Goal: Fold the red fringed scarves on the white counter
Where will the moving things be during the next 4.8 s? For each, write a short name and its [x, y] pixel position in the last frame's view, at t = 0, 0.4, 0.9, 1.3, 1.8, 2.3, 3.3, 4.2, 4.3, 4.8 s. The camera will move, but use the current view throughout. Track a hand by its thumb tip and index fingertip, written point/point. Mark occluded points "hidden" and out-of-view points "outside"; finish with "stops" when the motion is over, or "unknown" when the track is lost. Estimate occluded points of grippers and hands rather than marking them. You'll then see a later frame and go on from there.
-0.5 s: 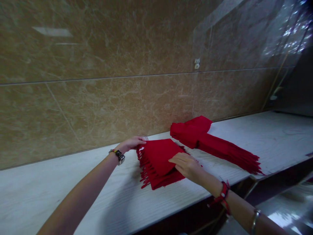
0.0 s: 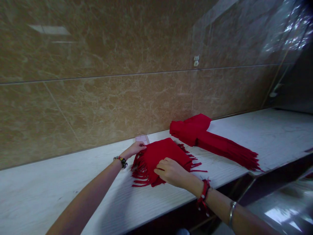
red fringed scarf: [164, 159] [162, 163] [160, 170] [160, 170] [160, 170] [157, 175] [141, 181] [91, 186] [91, 186] [96, 185]
left hand: [148, 148]/[146, 150] [153, 149]/[154, 143] [161, 159]/[158, 148] [161, 160]/[158, 150] [158, 170]/[155, 157] [156, 170]/[145, 154] [138, 184]/[135, 168] [124, 203]/[122, 173] [124, 201]/[123, 171] [126, 197]/[124, 173]
right hand: [159, 174]/[156, 174] [165, 159]/[163, 150] [164, 151]/[167, 142] [162, 152]/[164, 143] [160, 159]/[162, 148] [168, 157]/[169, 147] [160, 165]/[160, 153] [141, 163]/[137, 157] [139, 167]/[135, 161] [137, 171]/[131, 170]

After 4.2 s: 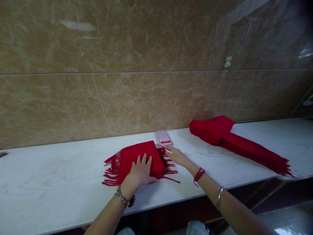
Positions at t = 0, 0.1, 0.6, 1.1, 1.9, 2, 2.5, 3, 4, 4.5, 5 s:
red fringed scarf: [139, 161] [139, 161] [139, 162] [139, 165] [135, 171] [137, 170] [129, 175] [131, 171] [123, 172] [134, 169] [138, 168]
left hand: [157, 181]/[151, 158] [156, 180]/[152, 157] [158, 177]/[153, 158] [142, 164]/[152, 151] [85, 182]/[108, 171] [85, 184]/[108, 171] [107, 181]/[113, 168] [101, 169]/[100, 161] [56, 168]/[64, 157] unknown
right hand: [166, 152]/[162, 147] [165, 155]/[160, 150] [162, 159]/[156, 157] [161, 159]/[156, 158] [164, 175]/[157, 166] [166, 176]/[160, 166] [147, 168]/[145, 157] [160, 168]/[159, 155] [169, 168]/[169, 155] [189, 162]/[185, 151] [198, 158]/[192, 147]

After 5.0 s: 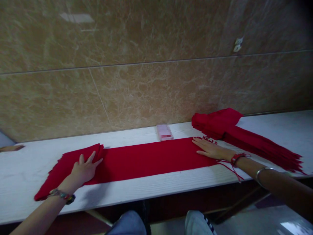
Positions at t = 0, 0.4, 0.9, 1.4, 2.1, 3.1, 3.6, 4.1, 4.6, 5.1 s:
left hand: [97, 165]/[103, 158] [147, 152]/[146, 145] [135, 154]/[135, 146] [121, 158]/[123, 150] [170, 155]/[172, 147] stops
right hand: [198, 152]/[193, 141] [172, 159]/[168, 146] [197, 149]/[195, 141] [195, 152]/[192, 144] [204, 140]/[201, 141] [220, 150]/[217, 152] [215, 144]/[213, 146] [225, 154]/[223, 156] [229, 156]/[229, 159] [178, 141]/[176, 139]

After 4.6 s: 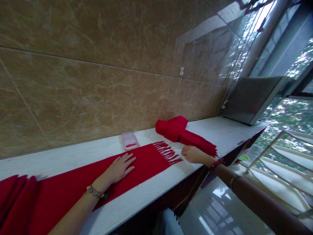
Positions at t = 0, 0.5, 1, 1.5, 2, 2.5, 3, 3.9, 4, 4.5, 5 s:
red fringed scarf: [95, 181] [92, 188] [88, 190] [80, 202] [80, 208] [81, 208] [90, 202] [89, 187] [90, 188] [91, 189] [92, 190]
left hand: [134, 167]/[136, 158] [94, 165]/[94, 162] [75, 176]/[76, 174] [48, 205]/[55, 203] [51, 227]/[60, 215] [35, 233]/[49, 223] [78, 222]/[85, 212] [77, 191]/[87, 187] [78, 198]/[88, 193] [73, 209]/[87, 205] [66, 212]/[85, 207]
right hand: [184, 156]/[184, 159] [144, 150]/[142, 148] [148, 148]/[147, 148] [163, 159]/[161, 161] [166, 165]/[163, 166] [169, 167]/[165, 169] [144, 186]/[136, 186] [147, 169]/[138, 169] [148, 170]/[139, 170] [150, 171]/[142, 171] [150, 172]/[141, 173]

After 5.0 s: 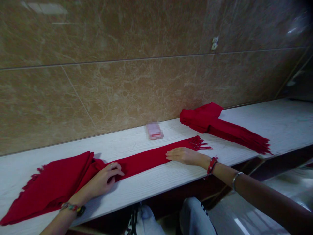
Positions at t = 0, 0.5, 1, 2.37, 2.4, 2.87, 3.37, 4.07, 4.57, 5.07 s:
red fringed scarf: [127, 166] [122, 167] [122, 167] [122, 167] [122, 167] [116, 174] [111, 179] [102, 179] stops
left hand: [113, 177]/[124, 177] [152, 162]/[153, 153] [151, 162]/[150, 151] [138, 162]/[137, 152] [133, 161]/[133, 152] unknown
right hand: [174, 159]/[166, 159] [177, 156]/[167, 156] [196, 143]/[185, 142] [160, 158]/[157, 148] [160, 158]/[157, 148] [119, 179]/[114, 165] [121, 178]/[115, 167] [123, 177]/[114, 173] [126, 178]/[117, 177] [128, 180]/[119, 182]

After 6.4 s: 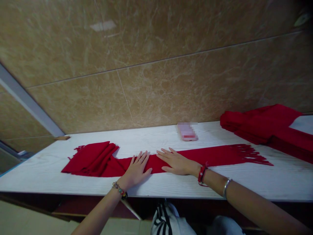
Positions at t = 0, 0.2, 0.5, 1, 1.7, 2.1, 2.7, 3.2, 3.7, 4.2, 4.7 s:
left hand: [151, 169]/[151, 155] [151, 169]/[153, 156] [150, 169]/[152, 158] [159, 161]/[159, 155] [162, 164]/[156, 158] [159, 161]/[152, 156] unknown
right hand: [162, 169]/[155, 156] [160, 171]/[155, 156] [180, 165]/[178, 151] [176, 166]/[173, 153] [180, 166]/[177, 153] [180, 166]/[176, 153] [203, 161]/[198, 150] [191, 160]/[187, 148] [190, 162]/[185, 153] [176, 167]/[170, 166] [177, 172]/[173, 171]

